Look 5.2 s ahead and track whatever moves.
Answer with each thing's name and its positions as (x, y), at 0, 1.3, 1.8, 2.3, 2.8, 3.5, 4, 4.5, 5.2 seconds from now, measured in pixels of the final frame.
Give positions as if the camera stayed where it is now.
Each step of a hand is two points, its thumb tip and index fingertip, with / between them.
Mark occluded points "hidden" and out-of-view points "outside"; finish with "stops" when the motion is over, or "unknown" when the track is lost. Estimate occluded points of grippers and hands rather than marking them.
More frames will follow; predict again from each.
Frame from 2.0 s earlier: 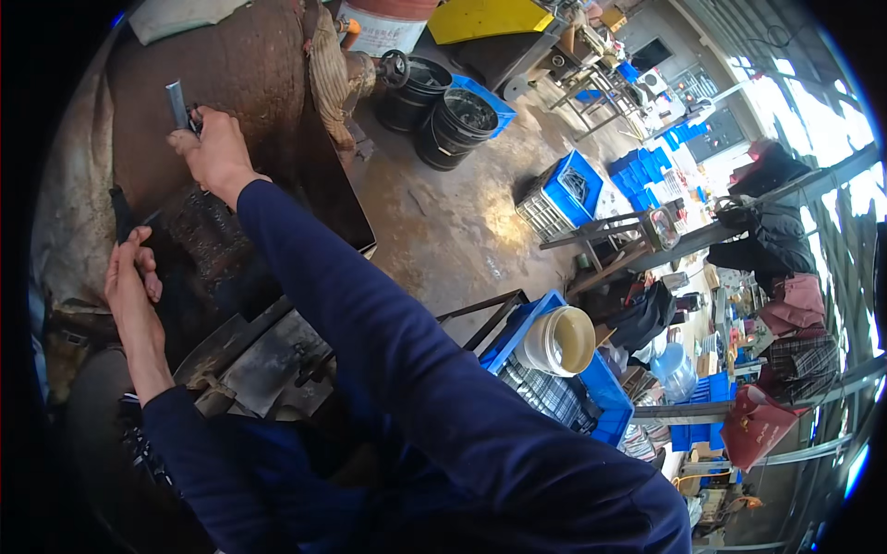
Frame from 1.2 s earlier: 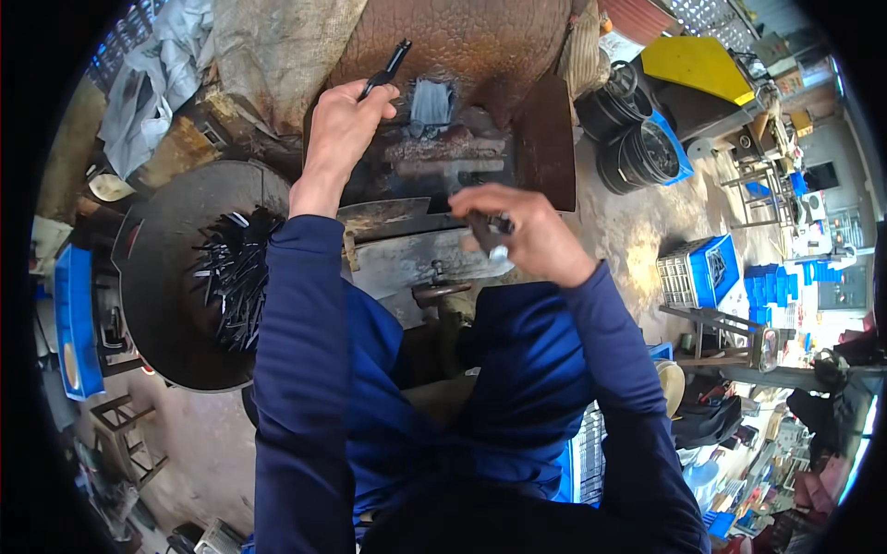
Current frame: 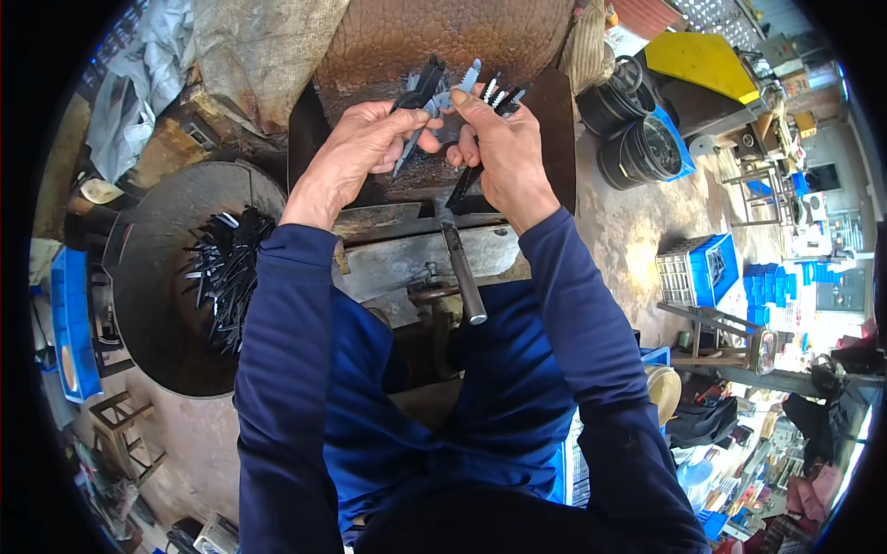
hinged grinding jig with steel lever handle: (449, 229) (449, 229) (453, 245) (476, 200) (451, 58) (452, 50) (447, 54) stops
bundle of dark scissor blades: (485, 138) (530, 170) (496, 265) (519, 221) (490, 71) (486, 64) (479, 66) stops
dark steel scissor blade: (413, 94) (404, 129) (396, 136) hidden hidden (366, 72) stops
dark steel scissor blade: (423, 89) (412, 127) (361, 108) (366, 67) (366, 64) (312, 80) (204, 250) hidden hidden
left hand: (420, 110)/(431, 125) (390, 135)/(393, 129) (354, 122)/(353, 131) (364, 82)/(356, 81) (359, 78)/(365, 82) (300, 113)/(309, 114) (209, 257)/(214, 255) (246, 249)/(235, 246) (211, 284)/(217, 285)
right hand: (465, 93)/(457, 97) (535, 106)/(522, 113) (485, 260)/(467, 235) (472, 214)/(471, 182) (460, 12)/(466, 11) (462, 3)/(458, 8) (447, 3)/(446, 4) outside/(449, 13) (451, 2)/(456, 17)

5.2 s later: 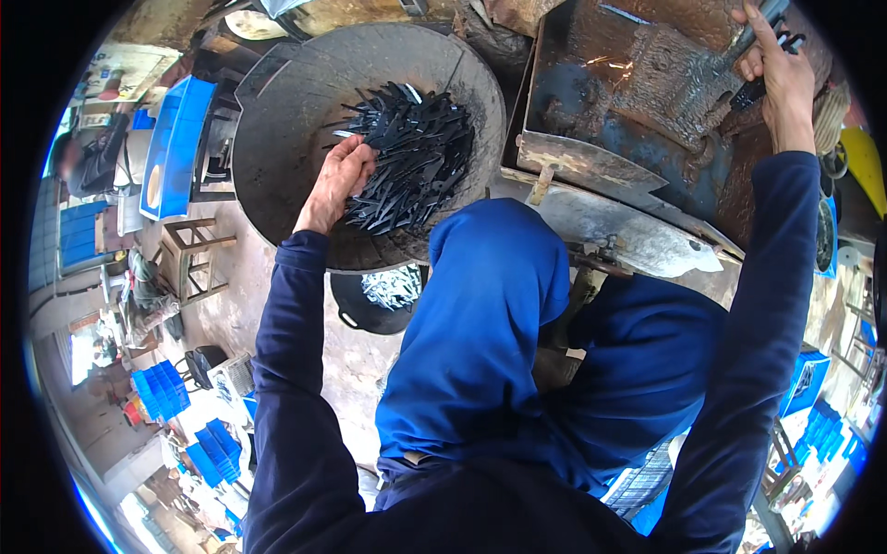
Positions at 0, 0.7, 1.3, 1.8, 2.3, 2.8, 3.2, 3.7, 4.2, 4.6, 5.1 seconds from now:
hinged grinding jig with steel lever handle: (732, 51) (732, 52) (735, 50) (734, 49) (735, 45) (741, 46) (751, 46) (773, 40) (770, 29) (770, 25) (717, 237)
bundle of dark scissor blades: (757, 86) (757, 85) (756, 85) (756, 82) (754, 85) (787, 49) (792, 50) (798, 54) (795, 48) (791, 48) (740, 262)
dark steel scissor blade: (626, 15) (626, 15) (626, 15) (626, 15) (626, 15) (626, 15) (626, 15) (626, 15) (626, 15) (626, 15) (654, 39)
dark steel scissor blade: hidden hidden hidden hidden (630, 45) (734, 62) (733, 40) (732, 31) (729, 22) (727, 13) (703, 49)
dark steel scissor blade: hidden hidden hidden (383, 191) (639, 40) (742, 58) (739, 33) (744, 35) (733, 24) (729, 6) (709, 47)
left hand: (368, 150)/(374, 153) (419, 127)/(415, 119) (411, 195)/(413, 176) (385, 196)/(385, 181) (616, 72)/(608, 74) (731, 77)/(721, 88) (733, 55)/(731, 68) (737, 48)/(740, 63) (731, 41)/(730, 46) (738, 38)/(733, 44) (698, 69)/(678, 74)
right hand: (755, 10)/(750, 24) (754, 10)/(752, 22) (748, 11)/(740, 17) (752, 6)/(742, 9) (748, 10)/(736, 13) (751, 16)/(741, 18) (757, 20)/(743, 20) (765, 25)/(753, 19) (762, 23)/(757, 33) (760, 24)/(753, 39) (695, 259)/(704, 223)

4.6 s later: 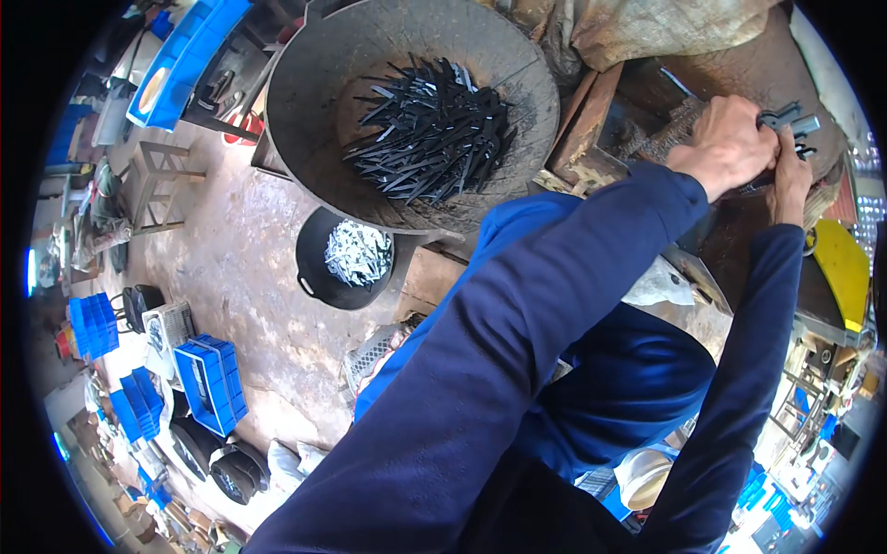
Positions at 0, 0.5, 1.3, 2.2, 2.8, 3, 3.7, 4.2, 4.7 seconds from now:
hinged grinding jig with steel lever handle: (790, 129) (709, 272) (674, 259) (674, 259) (674, 259) (674, 259) (769, 214) (768, 146) (800, 159)
bundle of dark scissor blades: (801, 151) (726, 292) (742, 243) (747, 257) (758, 272) (729, 288) (770, 238) (763, 175) (757, 182)
dark steel scissor blade: (679, 84) (695, 111) (720, 161) (747, 224) hidden hidden hidden hidden hidden
dark steel scissor blade: (769, 119) (739, 136) (735, 146) (689, 162) (694, 169) (685, 160) hidden hidden (718, 103)
dark steel scissor blade: (773, 115) (741, 133) (728, 143) (682, 152) (691, 136) (677, 114) (697, 73) (711, 75) (735, 119)
left hand: (770, 139)/(763, 139) (728, 147)/(709, 144) (722, 159)/(712, 162) (672, 157)/(666, 155) (684, 140)/(674, 127) (676, 120)/(661, 106) (694, 87)/(688, 90) (708, 92)/(711, 103) (740, 137)/(748, 150)
right hand: (783, 127)/(772, 135) (692, 284)/(705, 258) (769, 204)/(761, 197) (790, 230)/(776, 221) (764, 250)/(763, 243) (719, 275)/(724, 260) (753, 206)/(758, 194) (778, 124)/(776, 125) (795, 156)/(789, 151)

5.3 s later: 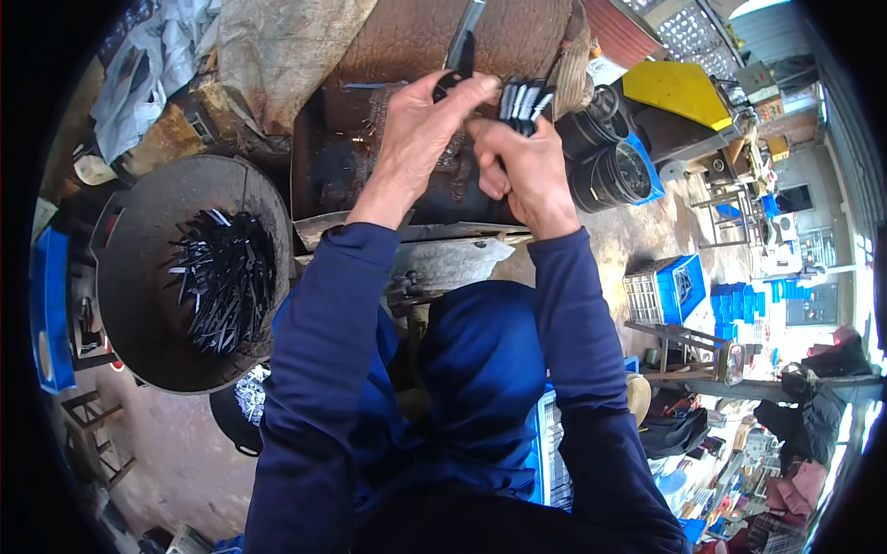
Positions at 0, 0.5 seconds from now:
bundle of dark scissor blades: (520, 114) (502, 156)
dark steel scissor blade: (457, 72) (470, 88)
left hand: (481, 84)/(484, 88) (496, 107)/(486, 101)
right hand: (483, 127)/(487, 114) (493, 189)/(494, 179)

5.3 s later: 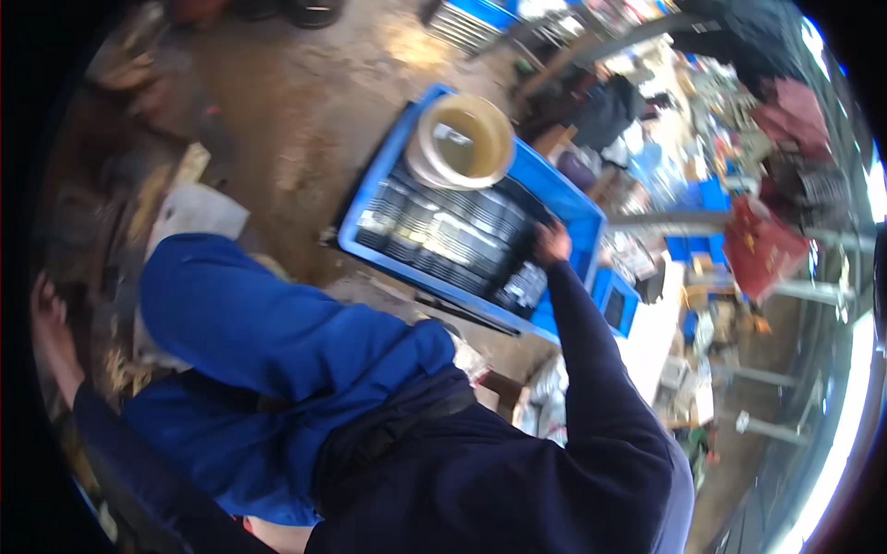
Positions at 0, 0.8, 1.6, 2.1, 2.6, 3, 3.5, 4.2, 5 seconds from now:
dark steel scissor blade: hidden hidden hidden hidden hidden hidden hidden (52, 266) (57, 247)

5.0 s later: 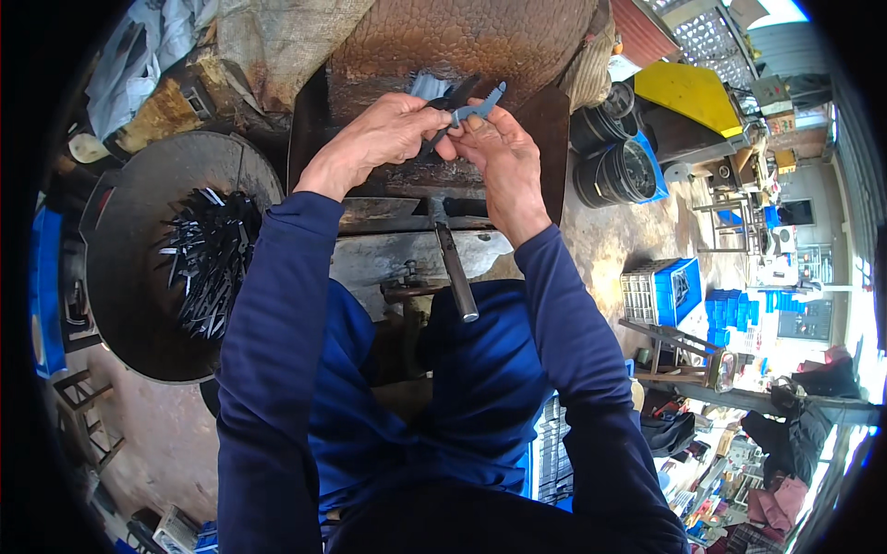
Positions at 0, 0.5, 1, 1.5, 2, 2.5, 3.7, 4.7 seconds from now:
hinged grinding jig with steel lever handle: (443, 235) (443, 235) (443, 235) (446, 243) (488, 186) (475, 56) stops
dark steel scissor blade: (460, 116) (469, 141) (485, 154) (478, 259) (507, 186) (506, 39) (506, 32) (506, 30)
dark steel scissor blade: (446, 101) (411, 130) (420, 138) (399, 136) hidden hidden (369, 66) (369, 66)
left hand: (437, 116)/(440, 134) (398, 130)/(399, 131) (397, 141)/(403, 133) (380, 109)/(375, 107) (399, 68)/(392, 69) (402, 65)/(396, 67) (206, 217)/(194, 215) (184, 252)/(176, 254)
right hand: (476, 118)/(468, 107) (492, 134)/(480, 126) (499, 147)/(489, 136) (475, 259)/(459, 237) (480, 197)/(477, 167) (481, 23)/(479, 26) stops

